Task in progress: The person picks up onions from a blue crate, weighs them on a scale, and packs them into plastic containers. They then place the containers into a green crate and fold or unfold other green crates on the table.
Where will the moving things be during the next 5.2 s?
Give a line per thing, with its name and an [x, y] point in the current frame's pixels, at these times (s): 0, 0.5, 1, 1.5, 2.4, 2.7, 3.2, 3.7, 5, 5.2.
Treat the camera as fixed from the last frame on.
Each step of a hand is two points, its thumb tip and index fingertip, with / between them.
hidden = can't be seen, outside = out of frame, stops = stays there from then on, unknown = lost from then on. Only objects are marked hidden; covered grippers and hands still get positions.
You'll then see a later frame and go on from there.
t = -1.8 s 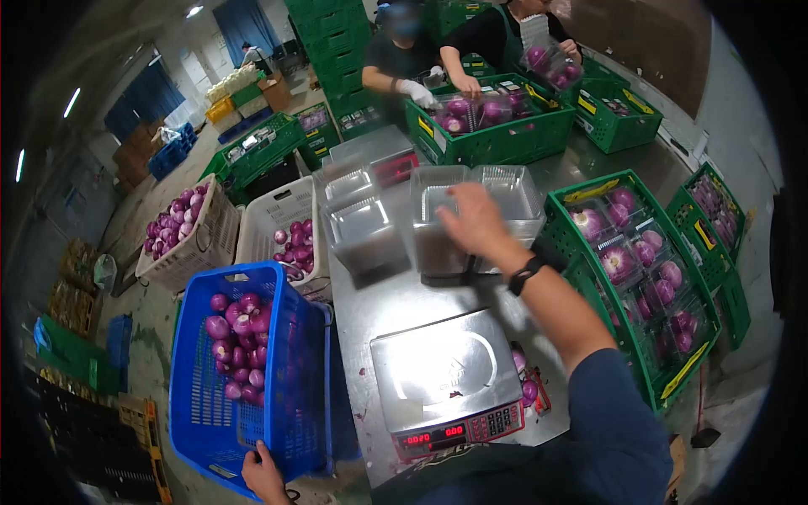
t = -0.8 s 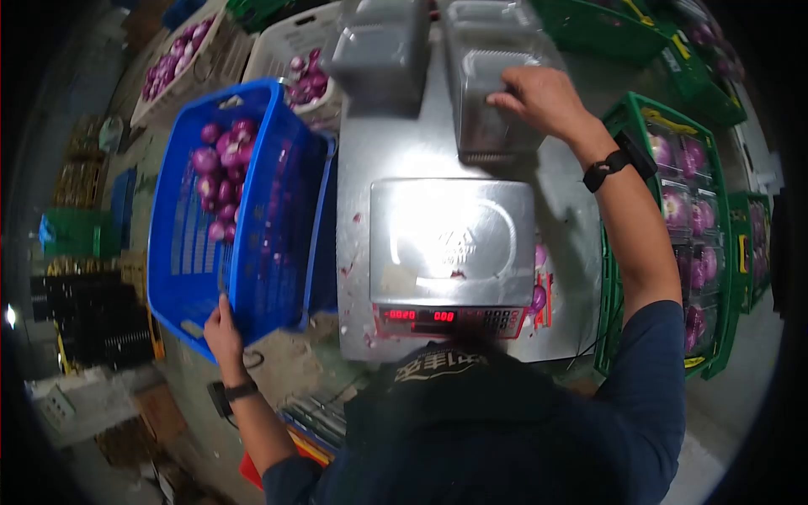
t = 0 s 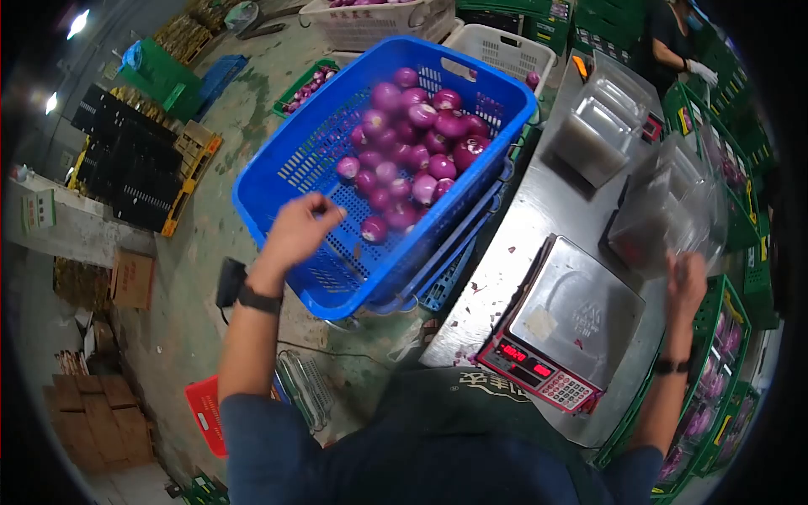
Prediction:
clear plastic clamshell container: [688, 208] [574, 313] [578, 307] stops
red onion: [348, 168] [348, 167] [342, 153] [470, 208] [583, 301] [588, 308] [591, 317] [611, 340] [576, 362] [576, 358]
small dark red onion: hidden [363, 181] [363, 181] [363, 181] [354, 183] [350, 201] [347, 242] stops
small red onion: hidden [377, 197] [377, 197] [377, 197] [377, 197] [377, 197] [378, 198] [400, 186] [578, 332] [581, 333]
left hand: [340, 214]/[330, 218] [354, 159]/[329, 167] [350, 141]/[336, 154] [462, 171]/[470, 193] [358, 166]/[365, 171] [376, 178]/[365, 187] [378, 206]/[378, 190] [410, 194]/[398, 177] [572, 349]/[595, 316] [571, 348]/[593, 320]
right hand: [673, 255]/[682, 262] [522, 358]/[541, 341] [531, 295]/[543, 285] [442, 212]/[477, 162] [581, 294]/[596, 280] [586, 300]/[602, 288] [589, 308]/[605, 297] [602, 330]/[628, 327] [584, 384]/[600, 360] [598, 377]/[614, 364]

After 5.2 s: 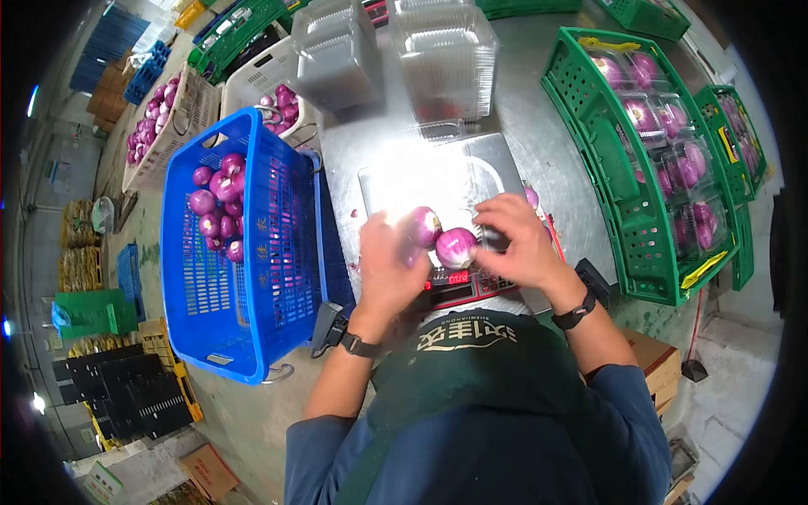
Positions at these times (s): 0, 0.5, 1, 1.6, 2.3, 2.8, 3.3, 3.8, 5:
clear plastic clamshell container: [444, 198] [439, 209] [430, 234] [565, 170] [656, 169] [665, 178] stops
clear plastic clamshell container: hidden hidden hidden hidden hidden hidden hidden [428, 4] [423, 203]
red onion: [456, 247] [456, 249] [456, 249] [618, 199] [674, 185] [687, 188] hidden hidden hidden
small red onion: [423, 229] [410, 257] [410, 257] [546, 206] [655, 181] hidden hidden hidden hidden
small red onion: hidden [423, 224] [423, 224] [548, 149] [652, 156] hidden hidden hidden hidden
left hand: [419, 251]/[405, 214] [363, 278]/[357, 267] [384, 281]/[382, 277] [498, 281]/[497, 250] [178, 292]/[183, 288] [239, 293]/[238, 288] [189, 383]/[188, 381] [170, 278]/[169, 279] [194, 241]/[222, 221]
right hand: [479, 248]/[480, 222] [463, 163]/[479, 142] [491, 282]/[490, 220] [626, 201]/[640, 175] [680, 172]/[676, 179] [586, 86]/[594, 71] [429, 56]/[443, 54] [436, 61]/[445, 52] [226, 272]/[194, 228]

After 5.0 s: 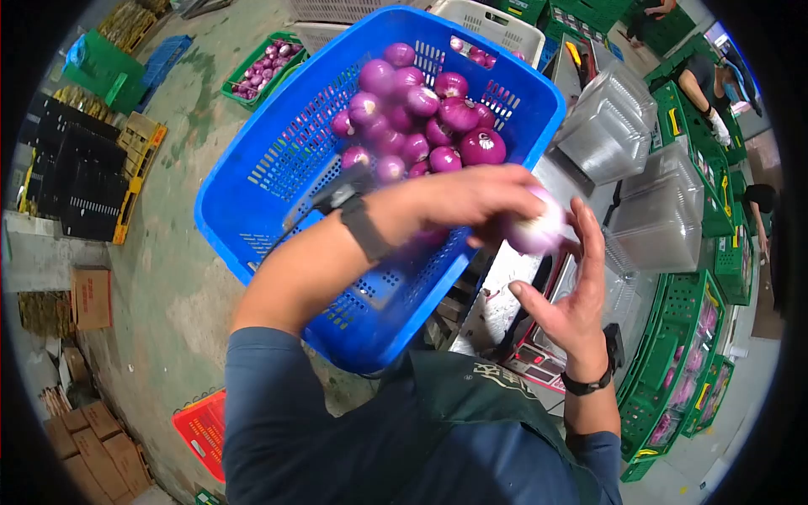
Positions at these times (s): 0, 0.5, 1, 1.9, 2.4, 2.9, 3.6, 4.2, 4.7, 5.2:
pale purple onion: [533, 223] [616, 313] [623, 334] [633, 359] [607, 354] [608, 354] [596, 344] stops
red onion: [357, 160] [359, 163] [357, 164] [576, 351] [576, 338] [569, 337] stops
red onion: hidden hidden hidden hidden hidden hidden hidden [425, 190] [426, 196] [405, 211]
left hand: [540, 206]/[544, 204] [393, 159]/[377, 161] [374, 155]/[356, 159] [587, 398]/[612, 330] [583, 356]/[605, 330] [556, 340]/[558, 319] [396, 194]/[376, 167] [423, 217]/[422, 177] [428, 228]/[421, 183] [419, 214]/[406, 197]
right hand: [526, 274]/[576, 211] [623, 309]/[621, 289] [639, 331]/[626, 314] [620, 371]/[646, 344] [598, 362]/[619, 344] [617, 358]/[634, 346] [591, 356]/[619, 333] stops

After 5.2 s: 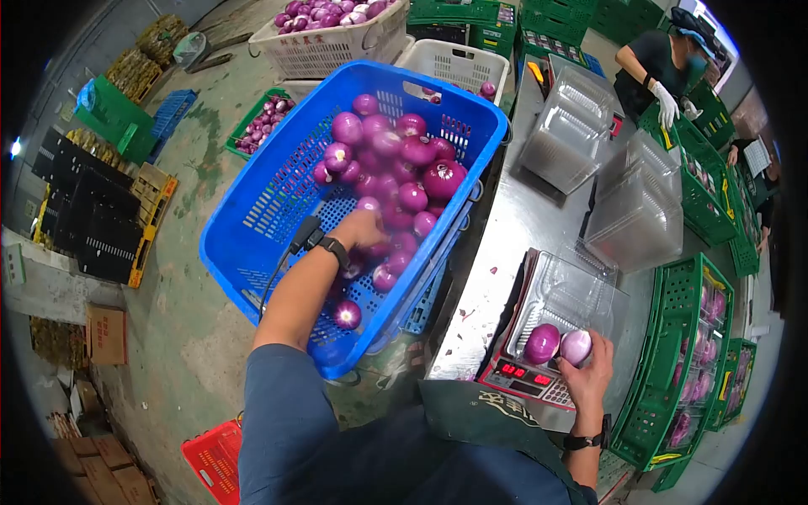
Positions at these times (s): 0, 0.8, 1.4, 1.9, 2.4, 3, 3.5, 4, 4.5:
clear plastic clamshell container: [568, 313] [568, 313] [568, 313] [568, 313] [568, 313] [566, 314] [553, 334] [603, 339] [695, 446]
pale purple onion: [576, 346] [628, 369] [585, 408] [611, 396] [620, 371] [618, 329] [565, 404] [616, 410] [678, 472]
red onion: [542, 343] [542, 343] [546, 345] [549, 346] [551, 342] [553, 348] [553, 348] [601, 363] [691, 452]
large red onion: [386, 141] [415, 137] [584, 372] [607, 369] [583, 343] [583, 343] [583, 343] [629, 347] [703, 447]
left hand: [388, 244]/[377, 230] [424, 146]/[411, 128] [595, 395]/[584, 351] [553, 366]/[561, 334] [544, 345]/[537, 311] [520, 369]/[518, 353] [519, 361]/[516, 357] [565, 392]/[569, 364] [562, 392]/[564, 380]
right hand: [565, 362]/[592, 332] [646, 378]/[637, 354] [558, 412]/[613, 359] [592, 398]/[625, 353] [607, 365]/[620, 341] [618, 309]/[617, 284] [574, 382]/[571, 375] [634, 395]/[626, 391] [692, 468]/[689, 467]

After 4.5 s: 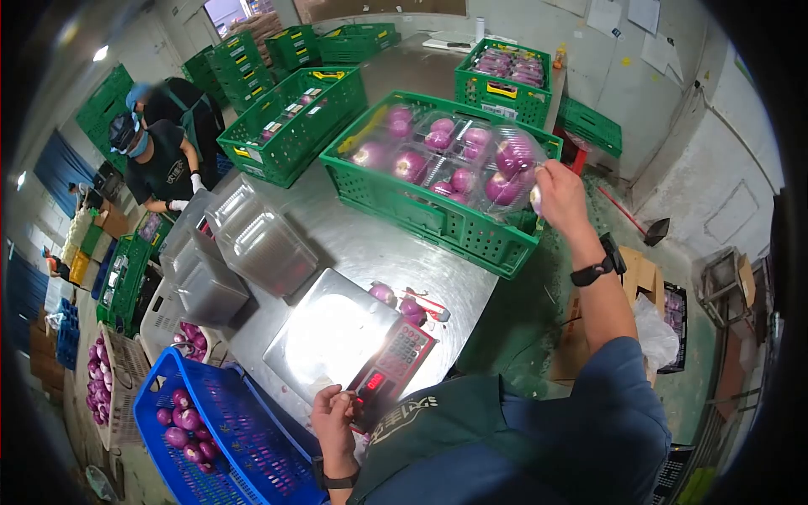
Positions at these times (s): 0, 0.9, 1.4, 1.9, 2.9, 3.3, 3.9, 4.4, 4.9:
clear plastic clamshell container: [510, 170] [509, 203] stops
green crate of packed onions: [442, 174] [442, 174] [442, 174] [442, 174] [442, 174] [442, 174] [442, 174] [449, 179] [424, 145]
pale purple onion: [538, 198] [501, 242] [405, 373] [402, 266] [398, 274] stops
red onion: [504, 188] [512, 219] stops
large red onion: [514, 157] [509, 195] stops
left hand: [344, 395]/[337, 389] [379, 380]/[376, 372] [392, 365]/[398, 348] [306, 446]/[292, 437] [354, 412]/[348, 406] [445, 377]/[435, 372] [497, 229]/[470, 236] [504, 218]/[470, 211] [461, 167]/[432, 163]
right hand: [538, 172]/[539, 176] [479, 222]/[471, 215] [402, 389]/[368, 358] [387, 269]/[396, 255] [427, 293]/[440, 278] [488, 311]/[488, 302] [577, 214]/[574, 198] [548, 147]/[558, 137] [510, 123]/[519, 110]

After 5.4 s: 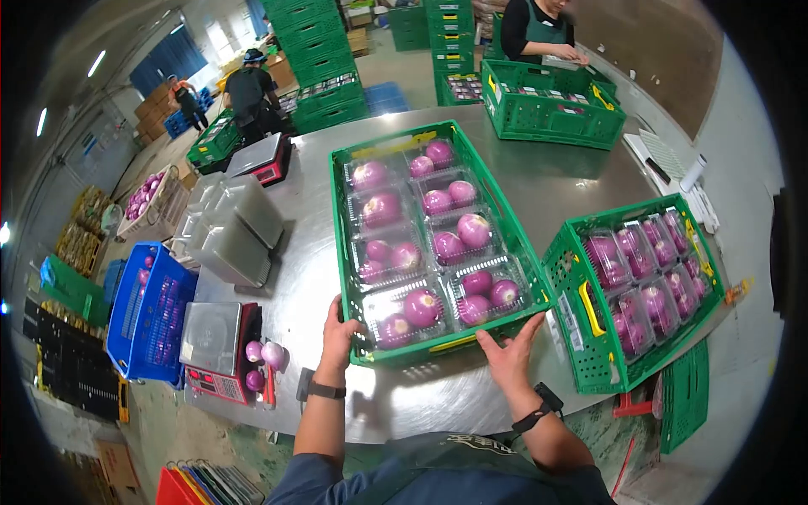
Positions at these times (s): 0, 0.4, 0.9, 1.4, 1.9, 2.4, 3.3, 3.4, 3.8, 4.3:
green crate of packed onions: [432, 240] [418, 211] [413, 166] [431, 153] [434, 146] stops
left hand: [360, 327]/[350, 295] [361, 282]/[352, 256] [402, 204]/[380, 201] [532, 197]/[517, 192] [516, 330]/[513, 331] [576, 395]/[569, 392] [686, 363]/[693, 348] [690, 356]/[696, 338] [683, 342]/[681, 336] [684, 339]/[679, 335]
right hand: [478, 334]/[542, 312] [471, 276]/[526, 258] [470, 213]/[492, 203] [471, 357]/[475, 348] [512, 428]/[516, 418] [600, 475]/[602, 468] [682, 426]/[681, 427] [686, 416]/[688, 416] [694, 384]/[697, 379] [688, 388]/[694, 377]

